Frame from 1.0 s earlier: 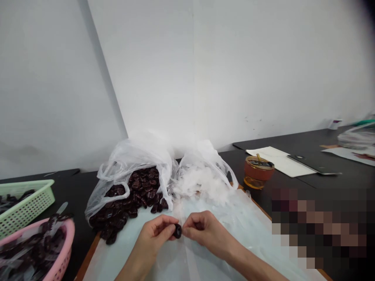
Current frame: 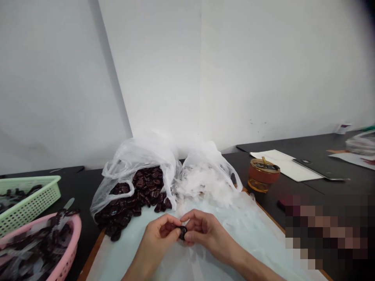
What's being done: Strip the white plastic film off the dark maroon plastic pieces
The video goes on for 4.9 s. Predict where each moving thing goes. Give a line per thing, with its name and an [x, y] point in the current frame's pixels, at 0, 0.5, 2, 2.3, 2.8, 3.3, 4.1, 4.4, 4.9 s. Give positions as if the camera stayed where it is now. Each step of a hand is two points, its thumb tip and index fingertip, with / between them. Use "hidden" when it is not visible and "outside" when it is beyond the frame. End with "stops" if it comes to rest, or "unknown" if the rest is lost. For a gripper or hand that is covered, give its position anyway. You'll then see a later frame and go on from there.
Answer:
dark maroon plastic piece: [182, 233] [183, 227] [187, 232] [187, 230] [181, 221] [184, 223] stops
translucent white film strip: hidden hidden [190, 226] [186, 226] [185, 224] [184, 222] [184, 222] [184, 223] [182, 225]
left hand: [183, 231]/[182, 227] [185, 230]/[183, 219] [187, 230]/[184, 225] [187, 228]/[183, 223] [184, 222]/[181, 217] [186, 224]/[182, 218] [189, 227]/[185, 218] [188, 226]/[185, 217] [184, 222]/[184, 217]
right hand: [184, 236]/[181, 225] [186, 228]/[185, 224] [190, 214]/[194, 219] [187, 220]/[190, 225] [189, 234]/[186, 233] [188, 232]/[187, 228] [192, 229]/[188, 234] [192, 230]/[188, 237] [191, 229]/[184, 233]

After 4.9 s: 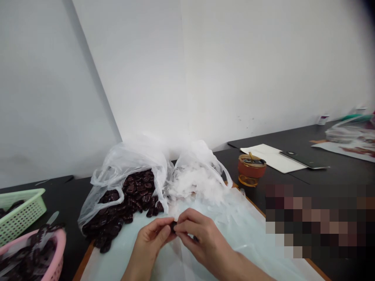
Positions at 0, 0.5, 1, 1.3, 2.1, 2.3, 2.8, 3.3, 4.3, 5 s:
dark maroon plastic piece: [174, 227] [179, 231] [178, 231] [178, 236] hidden hidden hidden hidden hidden hidden
dark maroon plastic piece: [196, 239] [196, 239] [196, 239] [196, 239] [196, 239] [196, 239] [198, 247] [187, 247] [167, 221] [169, 222]
translucent white film strip: hidden hidden hidden hidden hidden hidden [186, 205] [187, 208] [176, 218] [176, 216]
left hand: [173, 226]/[174, 220] [169, 223]/[165, 225] [163, 217]/[160, 220] [178, 229]/[177, 232] [131, 204]/[131, 205] [170, 224]/[172, 226] [197, 260]/[206, 254] [188, 248]/[192, 234] [165, 220]/[164, 219] [170, 222]/[167, 219]
right hand: [180, 233]/[173, 237] [176, 236]/[175, 231] [178, 235]/[175, 230] [175, 242]/[173, 235] [199, 225]/[183, 221] [195, 226]/[178, 224] [187, 201]/[189, 205] [190, 198]/[192, 204] [182, 215]/[180, 211] [182, 215]/[181, 214]

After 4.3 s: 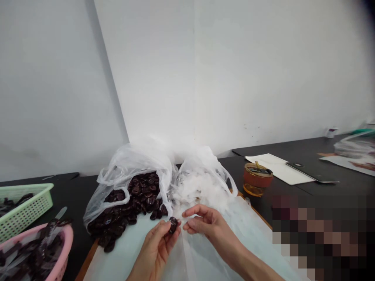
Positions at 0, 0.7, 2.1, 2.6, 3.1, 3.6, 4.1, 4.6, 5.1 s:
dark maroon plastic piece: [173, 225] [176, 225] [181, 226] [182, 230] [180, 228] [179, 232] [179, 234] [179, 232] [180, 231]
left hand: [170, 224]/[170, 222] [177, 226]/[173, 223] [181, 227]/[176, 226] [186, 234]/[176, 224] [183, 233]/[176, 224] [182, 238]/[180, 230] [182, 239]/[180, 227] [182, 233]/[177, 225] [182, 234]/[178, 225]
right hand: [188, 220]/[186, 215] [189, 220]/[187, 218] [186, 225]/[182, 230] [187, 235]/[190, 231] [185, 232]/[189, 230] [184, 235]/[186, 227] [183, 234]/[180, 229] [184, 231]/[179, 233] [183, 235]/[183, 241]

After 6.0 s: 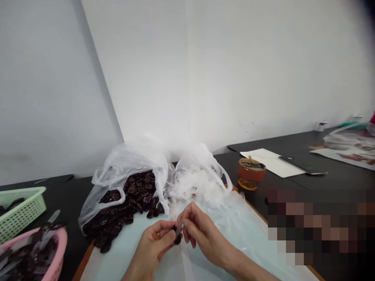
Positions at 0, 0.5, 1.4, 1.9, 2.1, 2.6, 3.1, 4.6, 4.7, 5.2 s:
dark maroon plastic piece: [178, 236] [180, 236] [179, 239] [177, 230] [178, 233] [173, 227] [174, 227] stops
left hand: [176, 230]/[176, 226] [178, 233]/[176, 228] [180, 237]/[178, 230] [179, 232]/[178, 221] [181, 236]/[181, 223] [174, 228]/[171, 217] [177, 230]/[174, 220] [181, 236]/[174, 225] [181, 236]/[174, 225] [182, 237]/[176, 228]
right hand: [183, 218]/[184, 225] [180, 214]/[186, 220] [182, 236]/[182, 233] [179, 224]/[183, 223] [182, 226]/[185, 224] [182, 229]/[178, 230] [180, 229]/[176, 231] [180, 231]/[176, 235] [180, 230]/[176, 235] [178, 224]/[187, 224]

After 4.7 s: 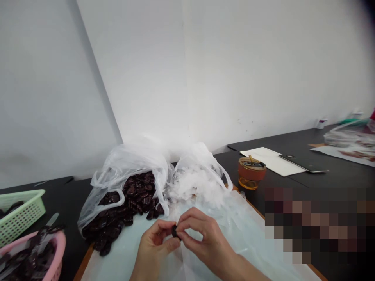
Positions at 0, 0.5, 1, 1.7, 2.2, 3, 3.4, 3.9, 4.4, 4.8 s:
dark maroon plastic piece: [175, 231] [176, 231] [175, 230] [175, 234] [177, 235] [179, 232] [85, 203] hidden hidden hidden
translucent white film strip: hidden [176, 229] [175, 228] [172, 232] [170, 234] [173, 232] hidden hidden hidden hidden
left hand: [181, 238]/[174, 227] [182, 239]/[175, 229] [181, 235]/[177, 224] [177, 235]/[175, 229] [169, 237]/[164, 229] [173, 226]/[168, 237] [83, 217]/[85, 214] [145, 185]/[144, 181] [151, 194]/[147, 189] [160, 210]/[157, 198]
right hand: [180, 232]/[176, 237] [178, 226]/[187, 226] [178, 225]/[190, 227] [181, 232]/[184, 241] [180, 241]/[173, 235] [182, 237]/[176, 232] [192, 221]/[190, 213] [196, 212]/[193, 207] [209, 204]/[202, 202] [200, 220]/[192, 223]

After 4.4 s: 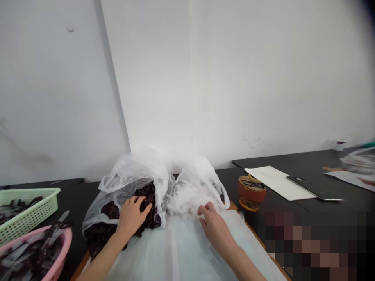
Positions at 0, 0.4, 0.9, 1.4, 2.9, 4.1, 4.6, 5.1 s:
dark maroon plastic piece: hidden hidden [124, 267] [145, 254] [159, 239] [162, 239] [160, 246] [162, 242]
translucent white film strip: hidden hidden hidden [180, 241] [164, 234] [165, 238] hidden hidden
left hand: [150, 203]/[147, 198] [156, 220]/[156, 207] [125, 274]/[135, 263] [150, 244]/[153, 246] [159, 236]/[157, 239] [162, 243]/[158, 234] [164, 255]/[159, 232] [162, 243]/[163, 235]
right hand: [204, 220]/[198, 217] [193, 235]/[185, 237] [206, 263]/[202, 260] [177, 231]/[182, 233] [168, 233]/[174, 241] [168, 240]/[169, 248] [165, 248]/[160, 247] [164, 244]/[164, 250]

